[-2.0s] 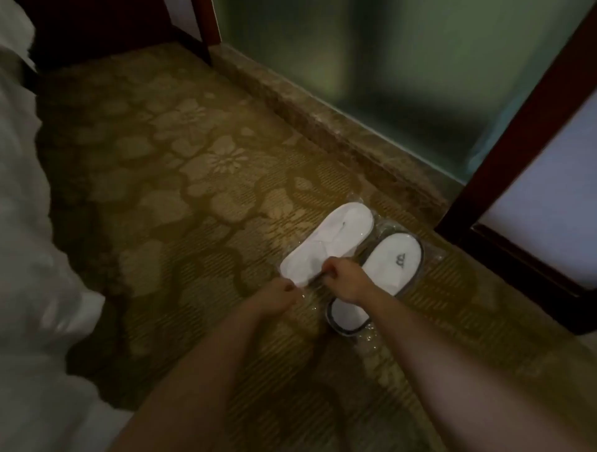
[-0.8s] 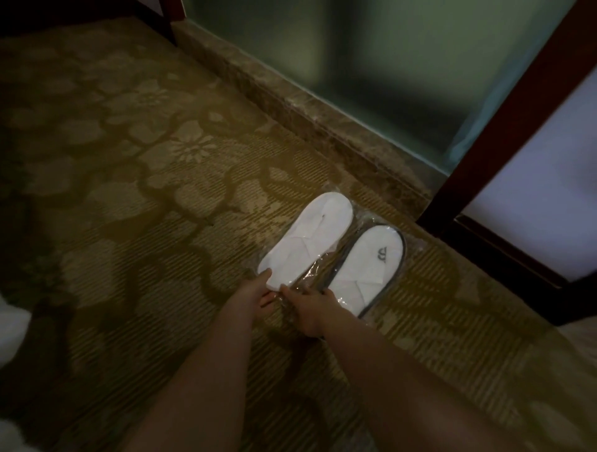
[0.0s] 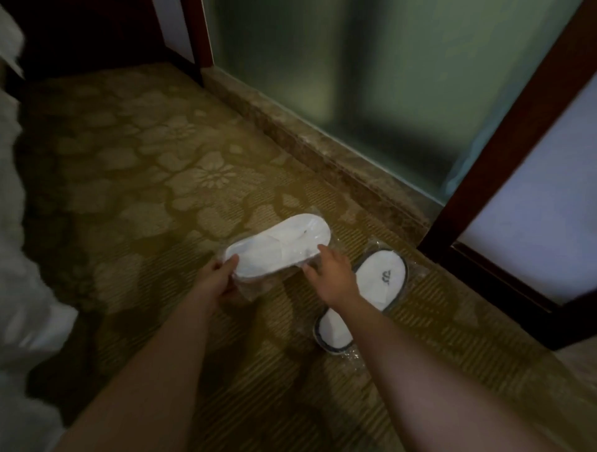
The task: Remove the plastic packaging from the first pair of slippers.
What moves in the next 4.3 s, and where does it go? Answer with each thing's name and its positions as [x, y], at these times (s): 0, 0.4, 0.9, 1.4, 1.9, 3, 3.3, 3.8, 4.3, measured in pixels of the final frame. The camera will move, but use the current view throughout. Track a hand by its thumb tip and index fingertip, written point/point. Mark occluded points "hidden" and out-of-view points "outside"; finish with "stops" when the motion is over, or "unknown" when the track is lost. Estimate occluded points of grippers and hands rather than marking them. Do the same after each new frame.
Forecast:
white slipper with folded upper: [278, 245] [263, 237] [255, 217] [222, 204] [187, 217] [192, 218] [176, 223] [206, 212] [203, 209]
white slipper with flower logo: hidden hidden hidden hidden [191, 236] [195, 238] [180, 242] [211, 240] [206, 235]
clear plastic bag: [278, 250] [263, 242] [256, 221] [223, 210] [187, 224] [188, 226] [178, 231] [201, 223] [200, 219]
left hand: [239, 257]/[236, 261] [184, 239]/[191, 242] [152, 211]/[176, 220] [254, 215]/[243, 223] [221, 221]/[204, 229] [226, 221]/[206, 226] [213, 228]/[189, 232] [229, 231]/[200, 224] [215, 219]/[198, 223]
right hand: [304, 264]/[319, 243] [319, 234]/[349, 215] [320, 229]/[332, 231] [277, 223]/[282, 215] [272, 233]/[281, 219] [266, 232]/[272, 241] [295, 235]/[296, 248] [280, 246]/[294, 260] [304, 233]/[301, 245]

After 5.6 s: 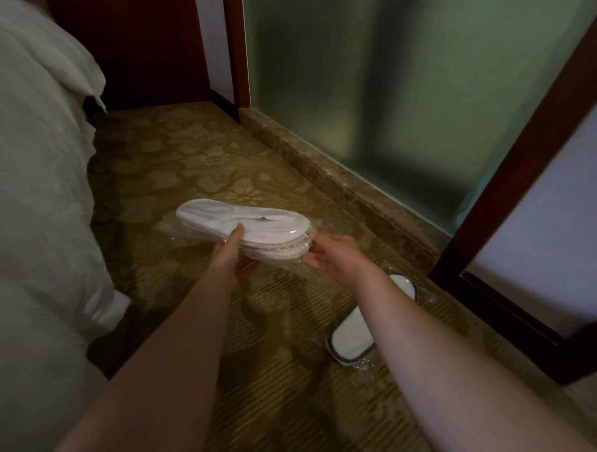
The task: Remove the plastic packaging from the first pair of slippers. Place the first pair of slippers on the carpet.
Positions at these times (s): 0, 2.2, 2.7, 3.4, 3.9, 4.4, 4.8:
white slipper with folded upper: [244, 222] [367, 257] [419, 261] [403, 250] [388, 257] [361, 277] [316, 298]
white slipper with flower logo: [244, 244] [363, 277] [411, 280] [393, 267] [379, 275] [360, 301] [313, 324]
clear plastic bag: [241, 230] [289, 252] [301, 251] [317, 249] [326, 265] [355, 243] [355, 243]
left hand: [247, 223]/[246, 234] [215, 251]/[213, 249] unknown
right hand: [303, 230]/[306, 239] [435, 258]/[435, 271] [486, 282]/[487, 299] [441, 280]/[443, 291] [424, 281]/[428, 290] [415, 257]/[411, 263] [361, 245]/[358, 250]

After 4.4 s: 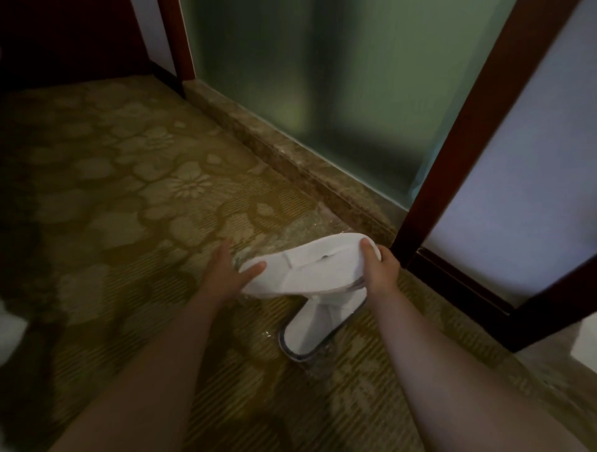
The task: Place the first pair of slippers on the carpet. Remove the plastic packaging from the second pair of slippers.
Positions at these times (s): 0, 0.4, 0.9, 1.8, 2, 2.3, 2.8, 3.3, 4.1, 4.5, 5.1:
white slipper with folded upper: [310, 266] [265, 292] [238, 291] [172, 279] [166, 282] [150, 321] [151, 374] [165, 415] [177, 444] [204, 423] [204, 423]
white slipper with flower logo: [310, 293] [235, 337] [182, 351] [187, 344] [204, 330] [229, 274] [205, 272] [162, 309] [114, 344] [127, 353] [127, 353]
left hand: [266, 262]/[229, 234] [275, 311]/[259, 245] [248, 311]/[228, 228] [175, 248]/[139, 228] [143, 249]/[132, 236] [136, 284]/[135, 280] [149, 334]/[151, 342] [162, 364]/[168, 365] [161, 387]/[157, 386] [175, 375]/[178, 379] [252, 317]/[248, 329]
right hand: [364, 240]/[362, 245] [302, 233]/[302, 238] [265, 220]/[268, 234] [272, 222]/[277, 224] [288, 221]/[292, 222] [326, 231]/[328, 234] [292, 256]/[299, 257] [246, 283]/[251, 283] [209, 320]/[209, 313] [209, 327]/[206, 320] [281, 285]/[276, 293]

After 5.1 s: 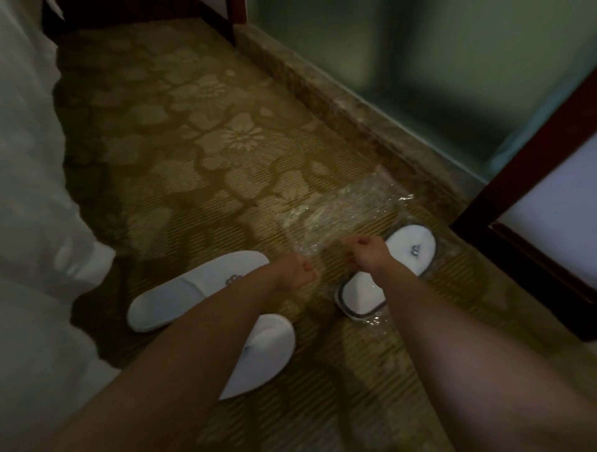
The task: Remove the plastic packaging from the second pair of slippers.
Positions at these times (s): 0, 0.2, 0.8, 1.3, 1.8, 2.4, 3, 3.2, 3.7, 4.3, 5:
white slipper with dark trim: [392, 266] [392, 266] [393, 270] [412, 258] [370, 236] [291, 223] [265, 252] [269, 252] [268, 256] [261, 278] [277, 290]
clear plastic bag: [394, 267] [394, 267] [395, 273] [414, 261] [371, 236] [293, 218] [270, 245] [273, 245] [271, 250] [264, 272] [285, 278]
left hand: [316, 272]/[311, 283] [351, 288]/[338, 292] [380, 299]/[348, 259] [401, 296]/[382, 256] [377, 217]/[339, 208] [297, 159]/[278, 170] [286, 193]/[271, 178] [289, 194]/[273, 181] [291, 203]/[276, 189] [286, 217]/[286, 211] [300, 241]/[305, 228]
right hand: [345, 245]/[339, 252] [386, 254]/[382, 258] [398, 266]/[410, 270] [399, 261]/[399, 268] [371, 239]/[369, 238] [300, 242]/[303, 225] [355, 168]/[356, 172] [355, 178]/[359, 183] [366, 180]/[366, 184] [341, 196]/[346, 169] [396, 194]/[392, 196]

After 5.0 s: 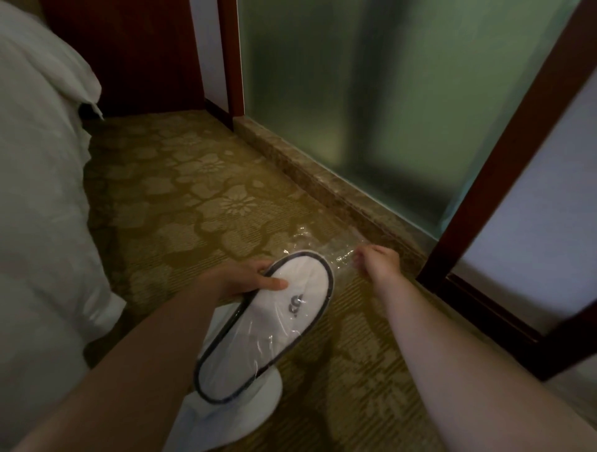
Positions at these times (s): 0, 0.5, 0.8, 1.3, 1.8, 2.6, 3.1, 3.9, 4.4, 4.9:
white slipper with dark trim: [266, 326] [247, 328] [256, 325] [255, 315] [297, 253] [321, 259] [373, 262] [435, 247] [407, 254] [397, 266]
white slipper with dark trim: hidden hidden hidden hidden hidden hidden hidden [421, 265] [395, 271] [387, 282]
clear plastic bag: [272, 317] [256, 319] [259, 320] [258, 311] [299, 259] [307, 262] [302, 266] [306, 270] [341, 284] [378, 295]
left hand: [285, 287]/[289, 278] [270, 291]/[269, 285] [283, 301]/[283, 289] [277, 285]/[276, 275] [261, 257]/[213, 234] [246, 249]/[241, 251] [238, 258]/[240, 259] [266, 271]/[261, 273] [307, 284]/[301, 283] [345, 313]/[328, 321]
right hand: [359, 250]/[355, 251] [345, 248]/[340, 247] [314, 269]/[310, 265] [307, 268]/[305, 273] [372, 237]/[365, 243] [378, 243]/[378, 255] [437, 253]/[441, 268] [489, 284]/[483, 303] [460, 285]/[451, 302] [449, 287]/[446, 301]

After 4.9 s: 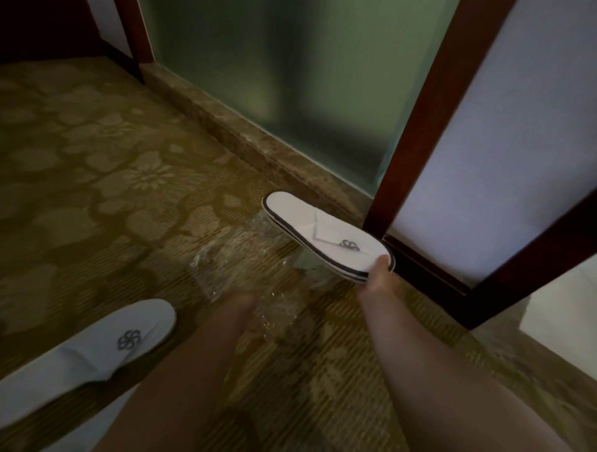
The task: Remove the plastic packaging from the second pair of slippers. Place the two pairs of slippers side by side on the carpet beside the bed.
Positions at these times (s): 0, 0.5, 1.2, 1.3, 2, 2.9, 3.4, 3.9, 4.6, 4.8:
white slipper with dark trim: [326, 235] [303, 270] [200, 286] [193, 271] [206, 304] outside hidden hidden hidden hidden
white slipper with dark trim: [317, 254] [264, 257] [170, 263] [154, 264] [159, 313] hidden hidden hidden hidden hidden
left hand: [273, 295]/[257, 304] [242, 245]/[214, 233] [192, 250]/[193, 255] [175, 236]/[169, 247] [149, 281]/[155, 285] outside unknown
right hand: [379, 254]/[380, 267] [361, 232]/[363, 243] [230, 227]/[244, 231] [209, 235]/[223, 236] [206, 274]/[221, 282] outside/[90, 179] unknown

